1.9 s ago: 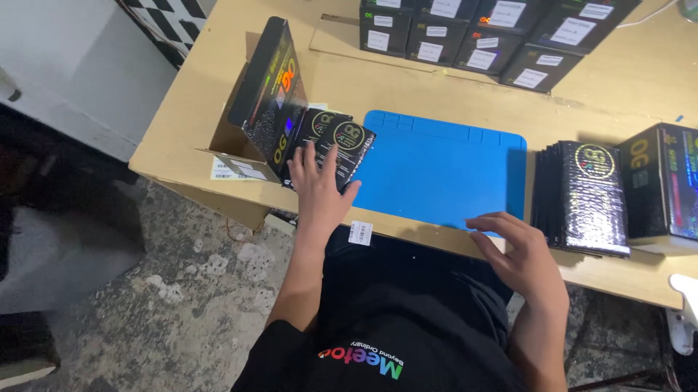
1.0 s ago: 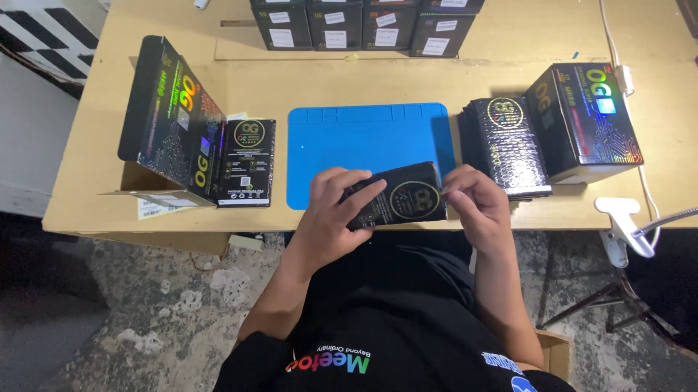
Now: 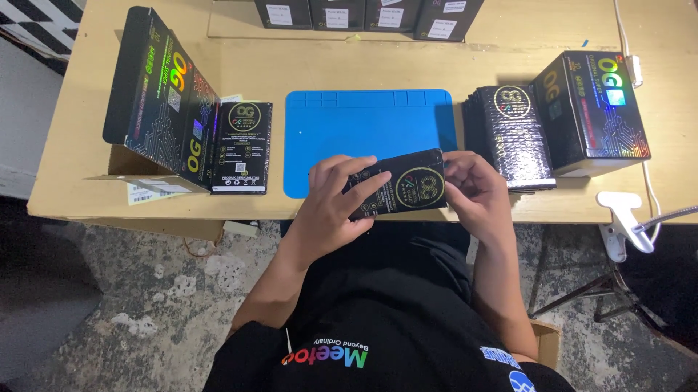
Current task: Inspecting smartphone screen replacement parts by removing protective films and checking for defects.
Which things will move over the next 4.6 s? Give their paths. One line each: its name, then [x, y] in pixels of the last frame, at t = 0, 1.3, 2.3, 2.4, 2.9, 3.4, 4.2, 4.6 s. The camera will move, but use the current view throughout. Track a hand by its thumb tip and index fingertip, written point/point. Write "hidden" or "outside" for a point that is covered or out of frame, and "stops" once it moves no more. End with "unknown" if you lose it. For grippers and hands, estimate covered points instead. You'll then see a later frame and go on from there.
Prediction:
black OG padded sleeve: [393, 187] [399, 193] [358, 162] [351, 158] [336, 161] stops
phone screen with orange flex cable: hidden hidden [500, 153] [495, 156] [426, 206] [405, 141] [380, 127] [382, 130]
left hand: [370, 210]/[391, 175] [376, 214]/[397, 189] [355, 197]/[362, 141] [358, 194]/[369, 141] [376, 197]/[419, 173] [370, 212]/[380, 145] [381, 208]/[373, 119] [383, 204]/[377, 119]
right hand: [439, 183]/[448, 178] [442, 199]/[429, 193] [543, 163]/[530, 174] [540, 163]/[527, 173] [470, 186]/[456, 191] [450, 200]/[436, 193] [427, 260]/[394, 209] [429, 258]/[396, 204]

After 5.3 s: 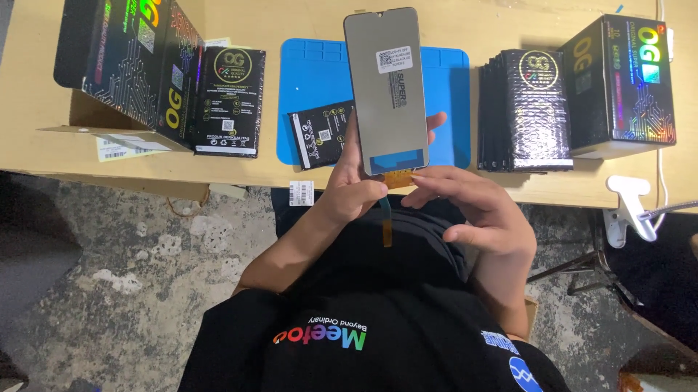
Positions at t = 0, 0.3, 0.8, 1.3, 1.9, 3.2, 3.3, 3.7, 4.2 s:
phone screen with orange flex cable: [387, 93] [389, 93] [397, 98] [386, 88] [375, 82] [429, 114] stops
left hand: [396, 189]/[375, 89] [397, 188]/[379, 86] [395, 205]/[379, 97] [382, 176]/[371, 82] [374, 142]/[359, 70] [416, 199]/[415, 110] [420, 197]/[415, 109] [424, 196]/[421, 114] [428, 186]/[425, 116]
right hand: [445, 239]/[416, 182] [445, 235]/[418, 180] [426, 246]/[396, 190] [410, 253]/[376, 208] [402, 249]/[388, 215] [429, 208]/[432, 194] [429, 209]/[432, 195] [427, 213]/[430, 196] [431, 214]/[429, 200]

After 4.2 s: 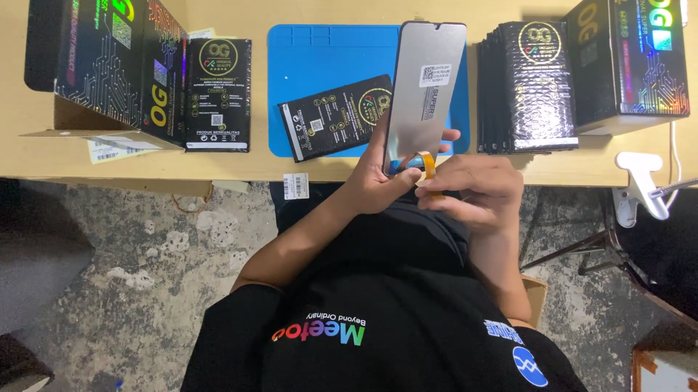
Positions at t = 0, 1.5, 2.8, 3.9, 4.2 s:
phone screen with orange flex cable: [424, 98] [411, 93] [403, 83] [423, 96] [429, 108]
left hand: [423, 173]/[418, 100] [408, 158]/[392, 92] [423, 152]/[417, 112] [428, 174]/[434, 116] [428, 183]/[440, 115]
right hand: [426, 203]/[423, 189] [403, 174]/[453, 99] [386, 164]/[458, 100] [455, 180]/[438, 173] [453, 175]/[440, 174]

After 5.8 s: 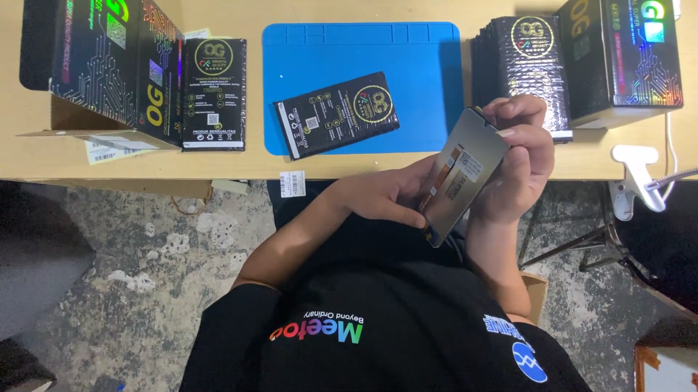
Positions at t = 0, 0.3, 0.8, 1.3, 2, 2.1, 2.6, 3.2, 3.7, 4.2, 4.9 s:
phone screen with orange flex cable: [461, 176] [467, 177] [467, 169] [443, 113] [451, 106] [451, 106] [453, 103] [471, 98] [467, 98] [448, 123] [422, 133]
left hand: [427, 223]/[466, 152] [431, 225]/[468, 150] [441, 220]/[466, 134] [431, 171]/[419, 84] [443, 175]/[460, 151] [446, 178]/[467, 153] [440, 184]/[450, 164] [420, 158]/[435, 143] [433, 177]/[441, 158] [430, 183]/[439, 177] [400, 142]/[407, 136]
right hand: [516, 148]/[500, 143] [531, 160]/[485, 132] [529, 147]/[500, 109] [448, 118]/[501, 59] [460, 106]/[445, 76] [454, 113]/[441, 74] [456, 113]/[450, 69] [466, 108]/[502, 66] [466, 112]/[486, 62] [448, 133]/[467, 63] [417, 148]/[444, 75]

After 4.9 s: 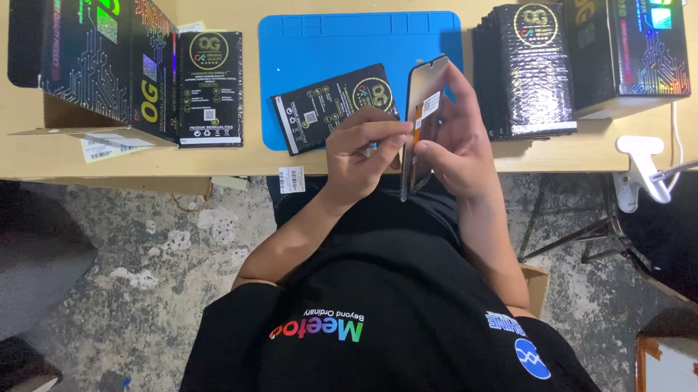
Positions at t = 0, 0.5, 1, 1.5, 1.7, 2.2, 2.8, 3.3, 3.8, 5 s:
phone screen with orange flex cable: [422, 125] [434, 118] [434, 118] [440, 120] [438, 121] [429, 146] [433, 150] [433, 151] [416, 166] [465, 110]
left hand: [400, 135]/[407, 128] [402, 143]/[408, 122] [406, 135]/[407, 123] [418, 163]/[421, 128] [420, 162]/[421, 125] [427, 126]/[427, 80] [420, 145]/[417, 84] [412, 151]/[412, 98] [403, 165]/[404, 148] [411, 163]/[422, 162]
right hand: [417, 141]/[445, 65] [423, 137]/[467, 58] [419, 134]/[471, 58] [436, 131]/[465, 58] [431, 131]/[462, 59] [432, 162]/[437, 75] [428, 183]/[456, 85] [419, 183]/[468, 85] [406, 200]/[431, 99] [462, 111]/[481, 62]

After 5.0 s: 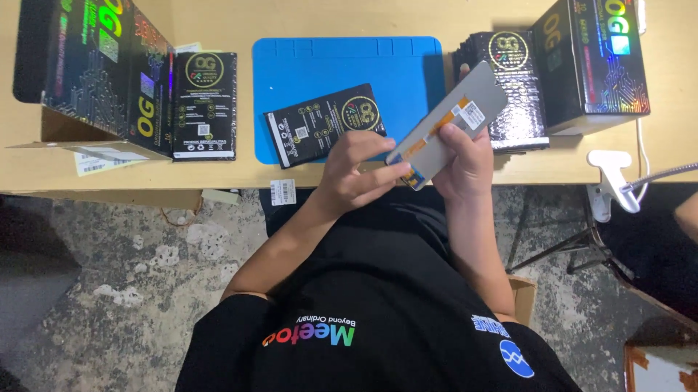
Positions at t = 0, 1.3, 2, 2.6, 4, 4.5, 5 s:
phone screen with orange flex cable: [447, 125] [444, 122] [403, 75] [414, 93] [427, 108] [420, 112] [424, 116]
clear printed protective film: hidden [444, 122] [389, 119] [429, 186] [445, 160] [429, 170] [425, 175]
left hand: [399, 174]/[409, 173] [394, 163]/[397, 130] [378, 136]/[374, 114] [380, 154]/[379, 121] [378, 154]/[370, 103] [367, 152]/[351, 115] [363, 152]/[350, 114]
right hand: [445, 126]/[461, 82] [525, 108]/[524, 104] [399, 167]/[400, 166] [497, 196]/[489, 199] [513, 141]/[506, 145] [497, 151]/[490, 156] [496, 167]/[491, 169]

